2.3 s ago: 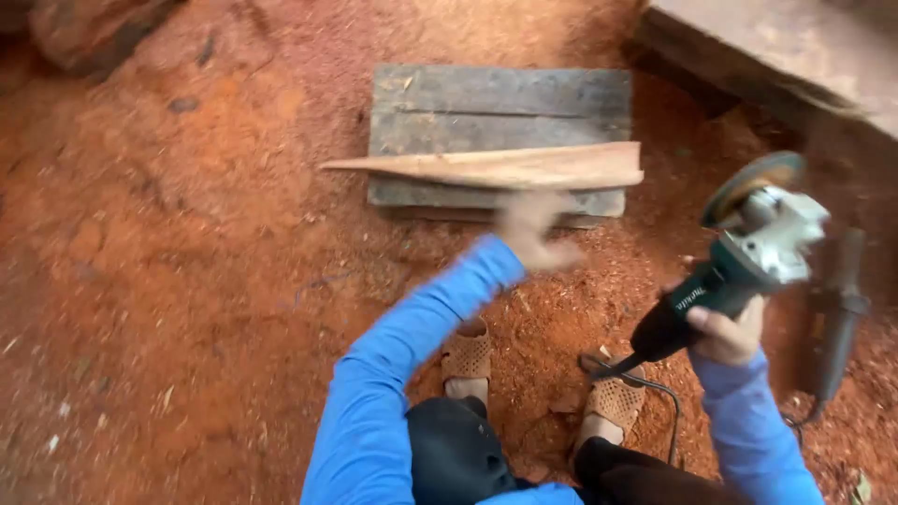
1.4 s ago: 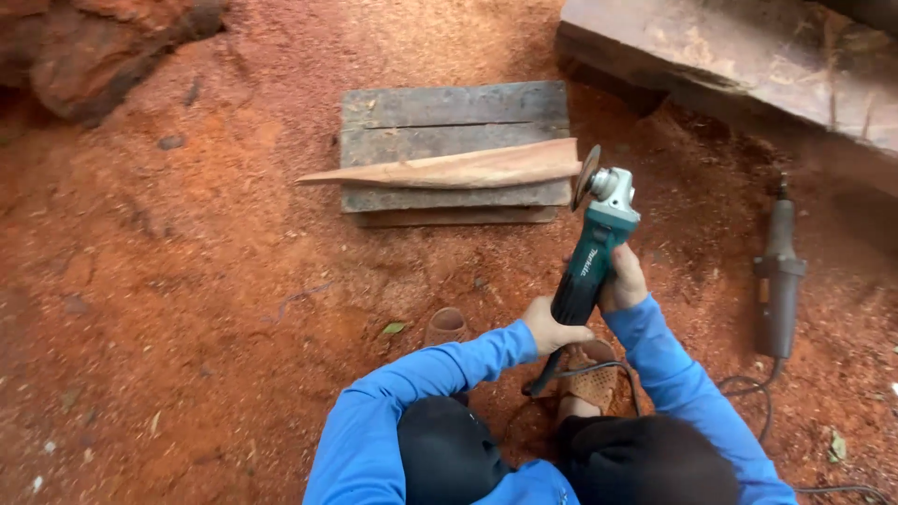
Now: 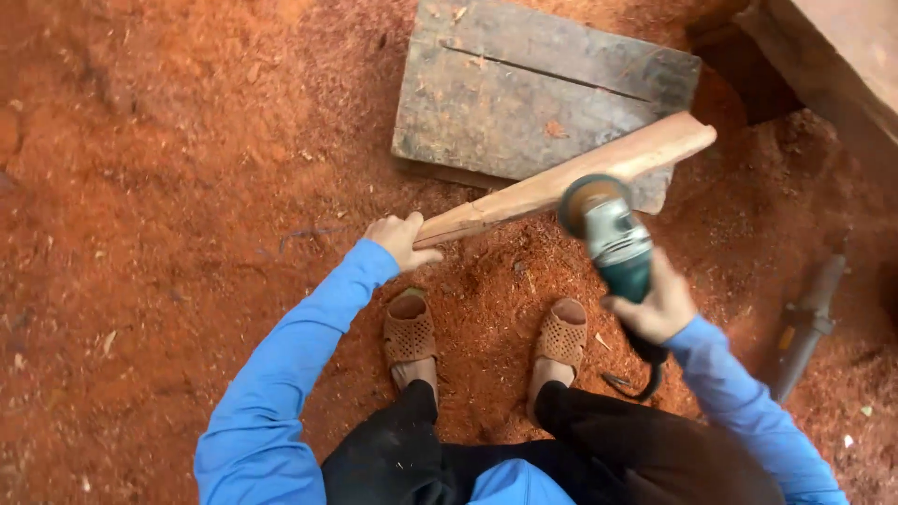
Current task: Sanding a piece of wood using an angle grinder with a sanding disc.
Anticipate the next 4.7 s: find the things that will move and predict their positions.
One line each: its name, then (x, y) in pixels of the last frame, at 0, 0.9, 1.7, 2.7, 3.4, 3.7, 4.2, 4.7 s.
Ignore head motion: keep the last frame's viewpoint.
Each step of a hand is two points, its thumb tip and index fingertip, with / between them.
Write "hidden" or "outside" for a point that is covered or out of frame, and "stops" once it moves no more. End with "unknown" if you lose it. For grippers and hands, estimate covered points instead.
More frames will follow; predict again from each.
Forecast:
teal angle grinder with sanding disc: (622, 264) (637, 239) (594, 258) (609, 263) (579, 269) (618, 249) (594, 255) (598, 254)
long tapered piece of wood: (540, 189) (554, 182) stops
left hand: (437, 255)/(412, 234) (436, 248)/(418, 237) (445, 262)/(440, 248) (443, 256)/(434, 248) (445, 258)/(434, 256) (432, 257)/(429, 254) (432, 246)/(434, 242) (438, 242)/(432, 239)
right hand: (588, 303)/(622, 254) (604, 270)/(640, 232) (550, 294)/(585, 254) (571, 290)/(606, 258) (548, 302)/(577, 261) (580, 277)/(618, 248) (558, 285)/(591, 248) (563, 280)/(598, 247)

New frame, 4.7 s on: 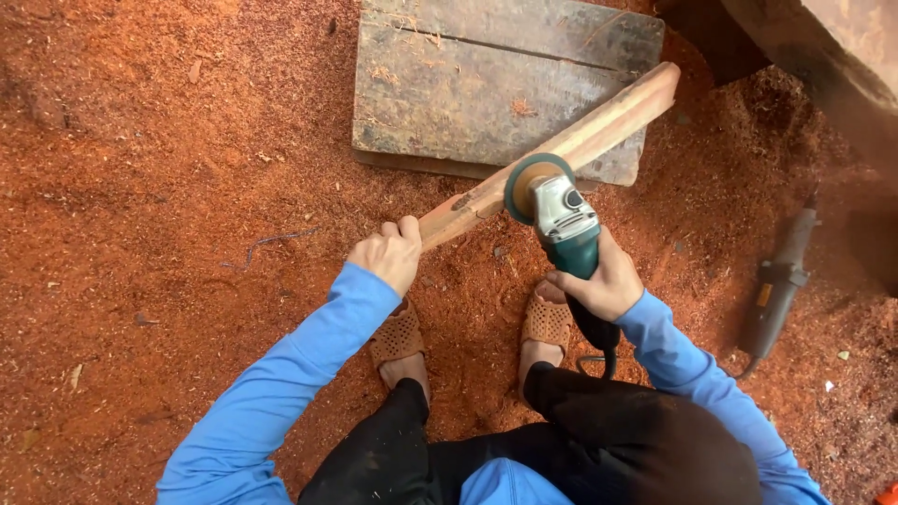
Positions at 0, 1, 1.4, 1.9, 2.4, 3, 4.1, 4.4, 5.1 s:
teal angle grinder with sanding disc: (572, 243) (605, 232) (548, 261) (581, 240) (552, 248) (609, 222) (560, 235) (605, 202) (534, 244)
long tapered piece of wood: (522, 170) (512, 168) (520, 169) (519, 170) (518, 168) (515, 171) (508, 164) (504, 167) (504, 160)
left hand: (405, 237)/(399, 233) (402, 245)/(371, 229) (404, 253)/(380, 240) (408, 255)/(381, 244) (403, 253)/(374, 238) (401, 257)/(366, 243) (392, 255)/(363, 246) (388, 257)/(361, 249) (378, 262)/(361, 245)
right hand: (538, 273)/(572, 234) (565, 270)/(593, 226) (524, 298)/(551, 247) (549, 270)/(583, 230) (525, 290)/(554, 242) (576, 256)/(610, 213) (540, 274)/(562, 227) (569, 238)/(606, 197) (529, 285)/(544, 233)

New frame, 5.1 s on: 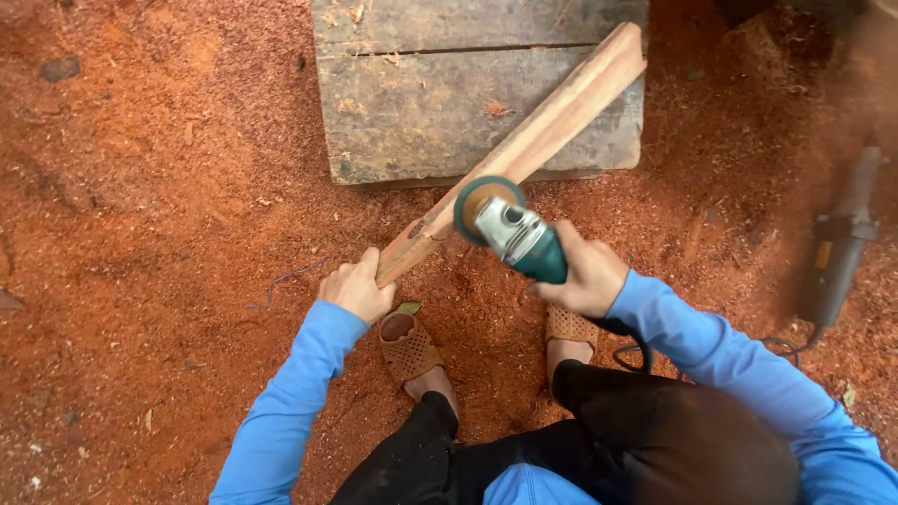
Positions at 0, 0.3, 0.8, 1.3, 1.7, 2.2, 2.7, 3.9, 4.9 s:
teal angle grinder with sanding disc: (535, 248) (572, 210) (637, 159) (507, 240) (578, 167) (555, 184) (587, 160) (573, 185) (514, 241)
long tapered piece of wood: (500, 166) (493, 173) (485, 164) (484, 158) (485, 155) (475, 155) (485, 148) stops
left hand: (390, 286)/(375, 271) (389, 288)/(375, 273) (383, 277)/(380, 270) (380, 268)/(370, 260) (379, 268)/(368, 259) (382, 267)/(376, 262) (381, 266)/(373, 257) (380, 257)/(364, 255) (379, 262)/(372, 249)
right hand: (535, 291)/(545, 235) (552, 255)/(576, 203) (588, 200)/(628, 151) (518, 280)/(519, 228) (561, 210)/(583, 160) (546, 242)/(575, 186) (575, 207)/(602, 157) (565, 228)/(585, 182) (524, 280)/(531, 229)

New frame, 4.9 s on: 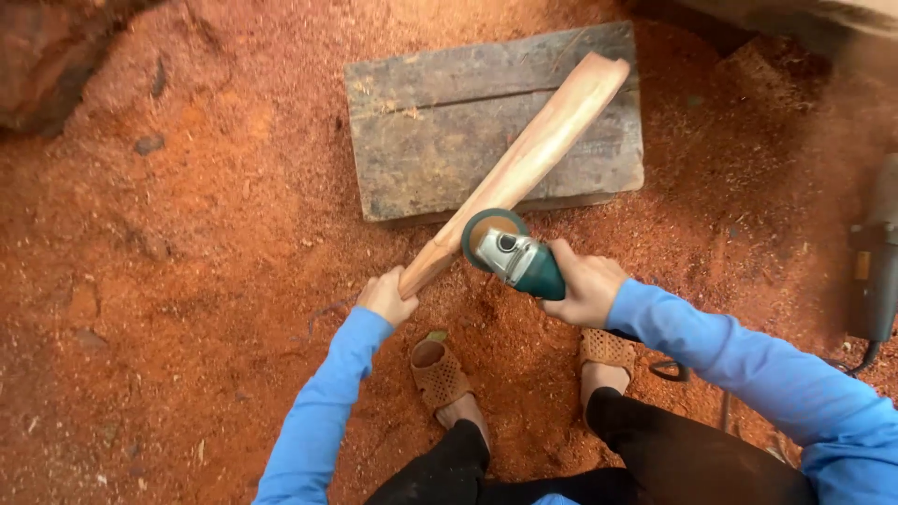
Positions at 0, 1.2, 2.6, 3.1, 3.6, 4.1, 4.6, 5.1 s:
teal angle grinder with sanding disc: (535, 268) (635, 175) (642, 173) (598, 212) (652, 154) (578, 231) (696, 154) (555, 284)
long tapered piece of wood: (505, 184) (508, 192) (493, 201) (490, 199) (494, 198) (491, 197) (508, 198) (519, 188)
left hand: (415, 297)/(410, 285) (416, 305)/(414, 293) (396, 302)/(389, 288) (392, 296)/(380, 288) (388, 298)/(379, 289) (385, 299)/(381, 285) (421, 313)/(410, 297) (441, 314)/(430, 304)
right hand: (547, 305)/(550, 255) (615, 218)/(649, 176) (613, 220)/(648, 177) (579, 260)/(604, 209) (624, 202)/(660, 163) (578, 271)/(589, 223) (639, 188)/(680, 157) (572, 321)/(569, 269)

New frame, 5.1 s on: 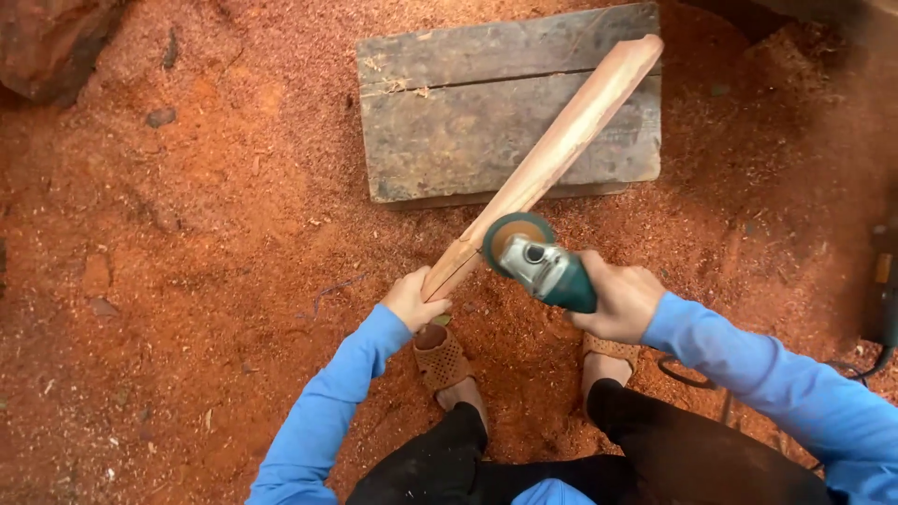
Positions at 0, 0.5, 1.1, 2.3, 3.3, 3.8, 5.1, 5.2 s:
teal angle grinder with sanding disc: (563, 279) (609, 232) (586, 244) (567, 268) (588, 219) (665, 192) (526, 242) (529, 240)
long tapered piece of wood: (530, 180) (530, 179) (530, 175) (525, 176) (519, 179) (496, 176) (499, 162) (499, 159)
left hand: (445, 304)/(435, 293) (451, 307)/(446, 291) (449, 310)/(448, 298) (454, 321)/(451, 313) (445, 316)/(447, 305) (396, 274)/(379, 264) (401, 283)/(386, 275) (404, 286)/(386, 275)
right hand: (577, 317)/(577, 264) (598, 274)/(618, 225) (588, 288)/(601, 236) (574, 304)/(579, 252) (591, 258)/(605, 213) (639, 229)/(650, 202) (514, 280)/(538, 234) (517, 277)/(541, 231)

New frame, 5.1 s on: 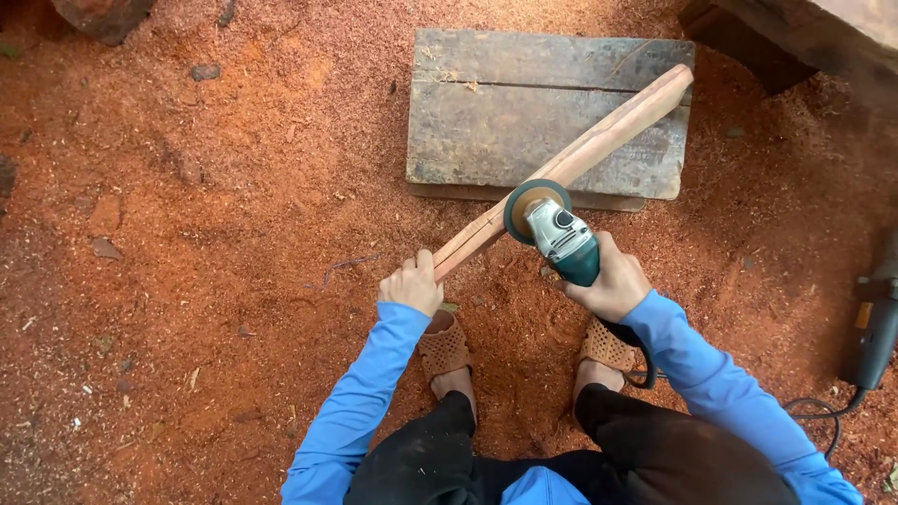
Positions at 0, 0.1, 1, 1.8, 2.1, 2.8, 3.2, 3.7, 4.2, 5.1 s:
teal angle grinder with sanding disc: (572, 252) (575, 251) (630, 237) (601, 247) (561, 273) (630, 231) (549, 281) (543, 283) (569, 262) (558, 251)
long tapered piece of wood: (550, 177) (550, 174) (528, 186) (523, 198) (527, 191) (519, 197) (530, 199) (531, 200) (530, 201) (519, 191)
left hand: (435, 279)/(422, 268) (437, 282)/(422, 269) (411, 265)/(394, 253) (406, 276)/(394, 276) (406, 281)/(392, 274) (402, 289)/(388, 281) (416, 300)/(402, 292) (416, 302)/(404, 295) stops
right hand: (556, 287)/(585, 247) (559, 285)/(588, 245) (590, 267)/(629, 231) (572, 282)/(604, 248) (548, 313)/(573, 269) (595, 261)/(635, 232) (548, 319)/(564, 278) (540, 322)/(558, 278) (556, 296)/(580, 258) (550, 290)/(569, 250)

